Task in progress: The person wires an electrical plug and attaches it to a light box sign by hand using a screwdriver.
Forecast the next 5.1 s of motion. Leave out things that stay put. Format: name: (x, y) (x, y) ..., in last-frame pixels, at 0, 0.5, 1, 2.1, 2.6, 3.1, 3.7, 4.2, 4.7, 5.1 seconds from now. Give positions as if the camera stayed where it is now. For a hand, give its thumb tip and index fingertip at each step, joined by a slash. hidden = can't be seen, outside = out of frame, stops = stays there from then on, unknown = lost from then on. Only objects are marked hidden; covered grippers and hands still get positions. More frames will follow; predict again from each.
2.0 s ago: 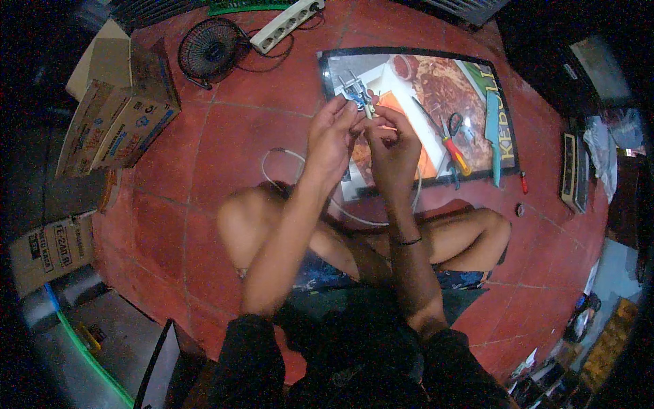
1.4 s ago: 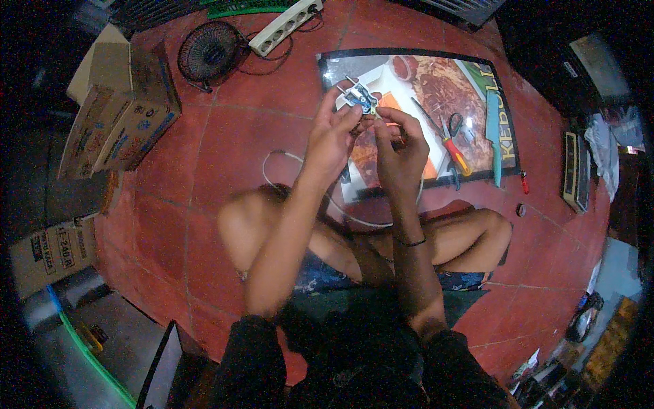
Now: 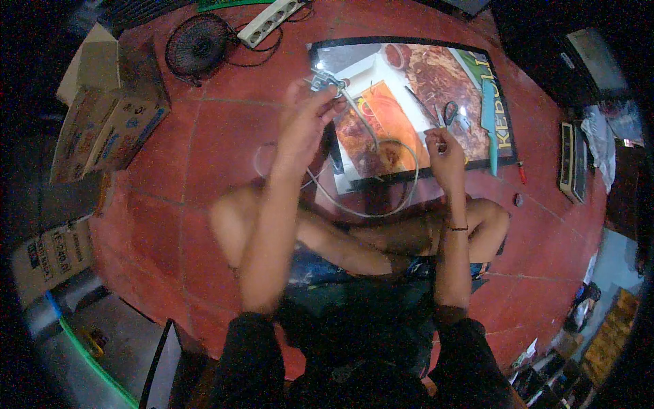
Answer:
two-pin electrical plug with white cord: (327, 82) (320, 77) (314, 73) (312, 79) (321, 83) (326, 85) (332, 87) (333, 86) (335, 83) (331, 87)
left hand: (334, 89)/(318, 81) (325, 84)/(309, 76) (318, 83)/(306, 70) (314, 88)/(300, 79) (321, 89)/(309, 83) (329, 90)/(320, 83) (325, 86)/(328, 85) (327, 86)/(329, 85) (331, 89)/(331, 84) (324, 88)/(324, 87)
right hand: (432, 136)/(431, 132) (449, 126)/(449, 121) (427, 125)/(425, 121) (389, 125)/(386, 124) (345, 95)/(344, 87) (343, 95)/(343, 88) (352, 101)/(346, 92) (346, 99)/(350, 90) (342, 95)/(348, 87) (341, 102)/(346, 93)

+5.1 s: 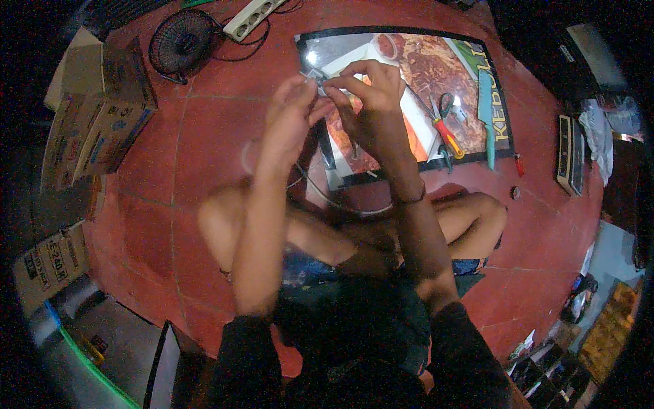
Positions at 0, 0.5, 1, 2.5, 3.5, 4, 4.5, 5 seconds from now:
two-pin electrical plug with white cord: (318, 81) (320, 81) (327, 85) (347, 84) stops
red and yellow screwdriver: (438, 124) (438, 124) (438, 124) (466, 120) (465, 135) (462, 135) (456, 135) (451, 137)
left hand: (311, 82)/(311, 80) (316, 84)/(317, 81) (316, 85)/(317, 80) (353, 102)/(348, 72) (352, 105)/(343, 72) stops
right hand: (329, 97)/(334, 86) (334, 96)/(338, 84) (385, 88)/(388, 75) (519, 139)/(531, 119) (528, 154)/(533, 129) (532, 158)/(533, 127) (522, 153)/(532, 129) (524, 162)/(528, 126)

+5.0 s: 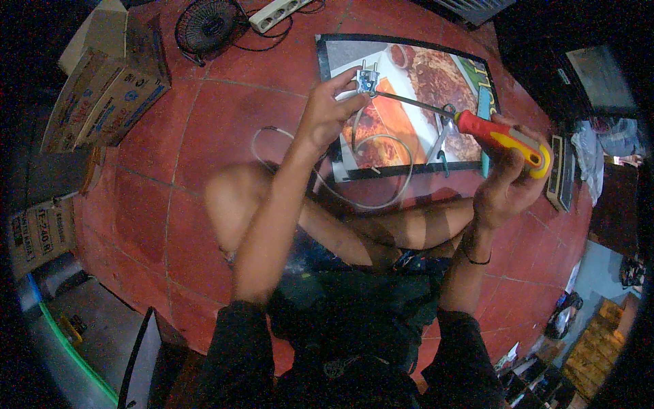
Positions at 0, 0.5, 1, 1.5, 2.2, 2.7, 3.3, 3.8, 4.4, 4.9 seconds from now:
two-pin electrical plug with white cord: (367, 81) (368, 82) (366, 83) (365, 83) (367, 85) (365, 84) (370, 83) (367, 90) (355, 90) (356, 88)
red and yellow screwdriver: (465, 121) (466, 122) (458, 122) (458, 85) (438, 40) (429, 39) (427, 15) (333, 35) (328, 31) (359, 60)
left hand: (368, 99)/(358, 71) (371, 100)/(356, 72) (367, 99)/(358, 72) (364, 98)/(358, 79) (366, 100)/(360, 84) (366, 100)/(361, 86) (370, 98)/(363, 83) (365, 102)/(368, 91) (355, 101)/(350, 95) (360, 99)/(355, 97)
right hand: (520, 151)/(523, 125) (523, 150)/(523, 124) (499, 144)/(530, 122) (527, 87)/(551, 53) outside outside (469, 2)/(481, 5) (410, 35)/(411, 32) (318, 29)/(332, 24) (350, 61)/(349, 38)

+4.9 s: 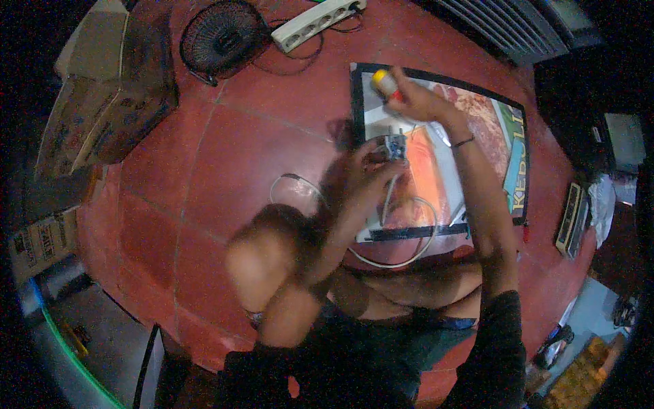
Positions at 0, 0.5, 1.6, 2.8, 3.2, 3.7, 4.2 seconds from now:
two-pin electrical plug with white cord: (395, 147) (395, 134) (398, 133) (392, 136) stops
red and yellow screwdriver: (398, 100) (514, 131) (553, 219) (548, 237) (565, 242) (563, 237) (566, 251)
left hand: (400, 165)/(391, 155) (395, 155)/(393, 136) (399, 157)/(389, 127) (397, 157)/(385, 131) stops
right hand: (386, 98)/(387, 68) (514, 103)/(540, 94) (554, 165)/(585, 166) (592, 159)/(602, 120) (605, 149)/(607, 121) (598, 137)/(600, 116) (596, 144)/(611, 119)

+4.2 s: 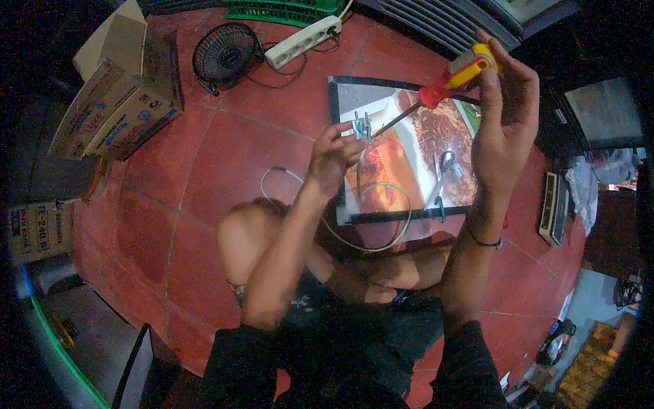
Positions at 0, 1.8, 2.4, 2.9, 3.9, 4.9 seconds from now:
red and yellow screwdriver: (430, 97) (438, 95) (417, 95) (408, 94) (447, 87) (444, 83)
right hand: (481, 68)/(494, 49) (466, 86)/(516, 60) (459, 79)/(492, 47) (453, 71)/(477, 40) (521, 49)/(524, 7) (515, 64)/(504, 4)

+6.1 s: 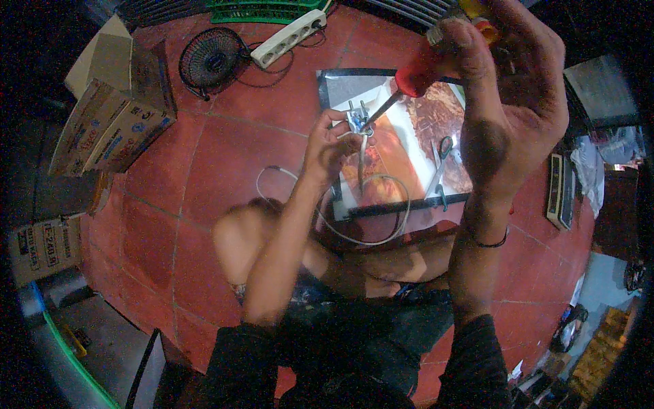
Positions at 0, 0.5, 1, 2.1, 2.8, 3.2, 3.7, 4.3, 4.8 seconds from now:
right hand: (496, 12)/outside (477, 18)/outside (514, 7)/(525, 9) (467, 26)/outside (463, 26)/(484, 8) (478, 24)/(484, 6) (493, 15)/outside (446, 10)/(485, 4) (455, 35)/(499, 20)

